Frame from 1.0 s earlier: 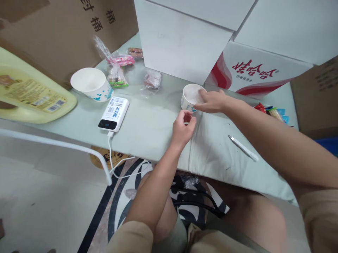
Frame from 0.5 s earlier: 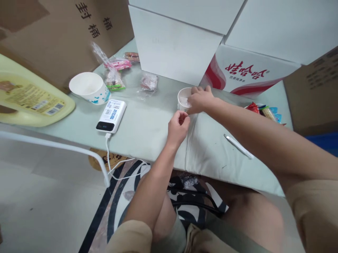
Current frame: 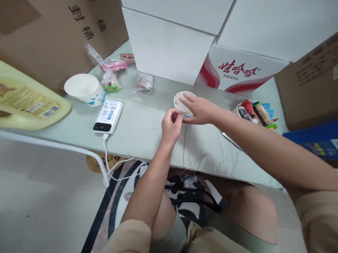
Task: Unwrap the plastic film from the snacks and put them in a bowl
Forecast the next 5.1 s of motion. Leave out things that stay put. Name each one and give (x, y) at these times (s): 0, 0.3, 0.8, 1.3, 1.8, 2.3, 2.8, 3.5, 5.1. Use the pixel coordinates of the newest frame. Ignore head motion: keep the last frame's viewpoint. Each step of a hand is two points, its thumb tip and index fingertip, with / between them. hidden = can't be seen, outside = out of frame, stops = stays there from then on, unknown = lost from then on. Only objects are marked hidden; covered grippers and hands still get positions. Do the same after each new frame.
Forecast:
small white paper cup with blue print: (183, 105) (187, 103) (192, 104) (194, 103) (275, 81) (283, 84) (283, 84) (283, 84) hidden
white bowl of colorful snacks: (256, 115) (256, 115) (256, 115) (258, 115) (274, 125) (276, 124) (274, 104) (274, 99) hidden
left hand: (180, 116)/(180, 116) (179, 114)/(179, 114) (183, 111)/(183, 111) (199, 114)/(198, 107) (264, 94)/(264, 93) (266, 99)/(274, 93) (229, 132)/(231, 131) (220, 132)/(223, 132) (167, 116)/(163, 108)
right hand: (182, 120)/(178, 102) (181, 120)/(178, 113) (244, 128)/(237, 121) (256, 128)/(250, 130) (271, 141)/(265, 142) (272, 139)/(263, 139) (263, 118)/(260, 112) (260, 118)/(261, 112) (162, 90)/(160, 86)

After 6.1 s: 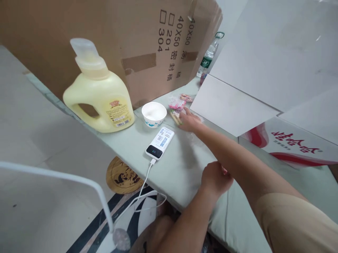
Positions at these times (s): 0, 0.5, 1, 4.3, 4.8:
pink snack in plastic film: (176, 105) (194, 121) (193, 124) stops
green snack in plastic film: (176, 117) (204, 137) (204, 136) (213, 152) (213, 152)
brown snack in plastic film: (208, 123) (214, 127) (212, 124) hidden hidden
blue and white snack in plastic film: hidden hidden hidden (173, 80) (162, 72)
right hand: (180, 126)/(180, 118) (215, 147)/(209, 138) (217, 144)/(208, 138) (177, 90)/(176, 91) (178, 97)/(177, 98)

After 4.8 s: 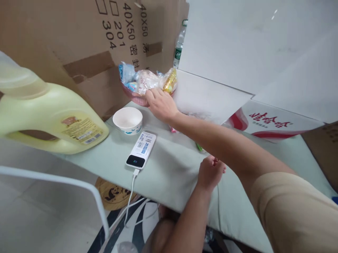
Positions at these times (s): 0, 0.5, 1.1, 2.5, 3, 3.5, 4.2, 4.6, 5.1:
wide white paper cup with blue print: (128, 121) (128, 121) (128, 121) (128, 121) (223, 121) (308, 176) (300, 174) stops
pink translucent plastic bowl: (147, 89) (189, 126) (239, 105) (276, 156) stops
white utility knife: hidden hidden (281, 200) (281, 200) (281, 200) (281, 200) (281, 200) (280, 194) (312, 215)
yellow snack packet: hidden hidden (230, 155) (230, 155) (230, 155) (236, 164) (243, 175) (275, 191) (275, 193)
clear plastic film sheet: hidden hidden hidden hidden hidden hidden (236, 171) (256, 180) (260, 184)
blue and white snack in plastic film: (127, 74) (177, 116) hidden (214, 122) stops
orange snack in plastic film: (170, 80) (195, 126) (195, 137) stops
left hand: (223, 162)/(224, 168) (229, 168)/(229, 170) (224, 166)/(224, 168) unknown
right hand: (148, 100)/(148, 100) (196, 139)/(201, 131) (282, 109)/(282, 110) (163, 149)/(156, 152) (231, 150)/(220, 149) (309, 194)/(303, 183) (279, 203)/(279, 198) (286, 198)/(280, 190) (299, 215)/(285, 212)

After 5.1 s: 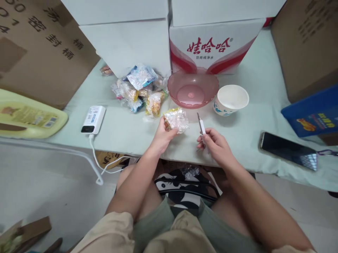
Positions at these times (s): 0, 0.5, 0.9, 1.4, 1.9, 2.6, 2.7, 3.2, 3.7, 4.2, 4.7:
white utility knife: (202, 129) (190, 134) (215, 125) (221, 126) stops
yellow snack packet: (176, 121) (166, 111) (187, 129) (186, 133) (191, 136) (188, 133) (187, 132) (189, 132) (190, 136) (187, 138) (215, 107)
clear plastic film sheet: (177, 119) (169, 110) (192, 129) (187, 131) (194, 134) (187, 131) (187, 131) (186, 132) (182, 148) (181, 152) (190, 148)
left hand: (180, 127)/(172, 116) (175, 120)/(160, 104) (192, 137)/(181, 119) (186, 134)/(186, 125) (177, 128)/(177, 127) (168, 120)/(168, 118) (172, 127)/(170, 121) (169, 132)/(168, 129) (162, 136)/(162, 137) (173, 125)/(173, 131) (175, 122)/(175, 128)
right hand: (201, 133)/(200, 135) (189, 138)/(190, 140) (216, 128)/(215, 124) (194, 139)/(192, 129) (205, 133)/(205, 129) (214, 131)/(213, 121) (202, 136)/(203, 127) (209, 139)/(207, 141) (206, 143)/(204, 143) (195, 142)/(188, 131) (214, 111)/(207, 98)

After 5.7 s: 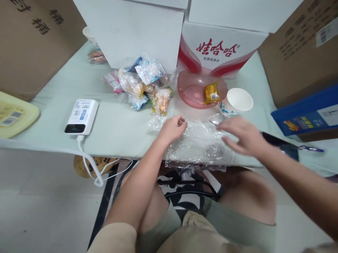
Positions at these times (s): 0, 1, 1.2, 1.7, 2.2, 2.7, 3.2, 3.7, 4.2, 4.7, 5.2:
clear plastic film sheet: (198, 146) (214, 144) (215, 138) (206, 141) (207, 147) (206, 139) (206, 142) (211, 145) (205, 133) (206, 132) (204, 135)
left hand: (184, 123)/(185, 124) (202, 169)/(208, 153) (191, 144)/(192, 143) (180, 125)/(176, 132) (182, 125)/(177, 132) (179, 123)/(177, 128) (186, 127)/(183, 125) (201, 126)/(194, 125) (203, 128)/(202, 127) (200, 128)/(198, 122) (195, 131)/(192, 120)
right hand: (220, 134)/(211, 125) (245, 158)/(237, 156) (244, 145)/(241, 143) (241, 149)/(236, 154) (238, 148)/(234, 151) (234, 147)/(236, 141) (228, 161)/(227, 145) (211, 146)/(216, 119) (210, 132)/(211, 126) (213, 131)/(212, 126) (221, 128)/(221, 120)

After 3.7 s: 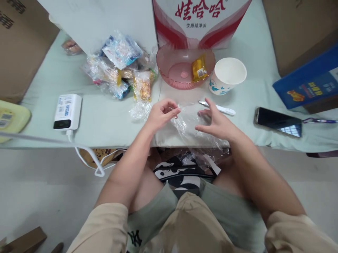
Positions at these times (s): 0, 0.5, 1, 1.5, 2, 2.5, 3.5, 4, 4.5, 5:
clear plastic film sheet: (194, 128) (189, 116) (189, 115) (188, 118) (193, 111) (188, 119) (205, 109) (217, 84) (225, 80) (230, 78)
left hand: (182, 109)/(176, 109) (186, 111)/(186, 110) (183, 111)/(182, 105) (178, 115)/(174, 103) (184, 114)/(182, 110) (178, 115)/(177, 108) (207, 109)/(199, 104) (208, 85)/(200, 85) (223, 81)/(228, 74) (204, 30)/(206, 36)
right hand: (196, 129)/(202, 100) (194, 114)/(197, 108) (197, 113)/(196, 108) (206, 109)/(207, 100) (197, 112)/(199, 108) (204, 116)/(198, 112) (209, 110)/(209, 111) (219, 102)/(220, 98) (221, 100)/(224, 93) (224, 101)/(224, 100)

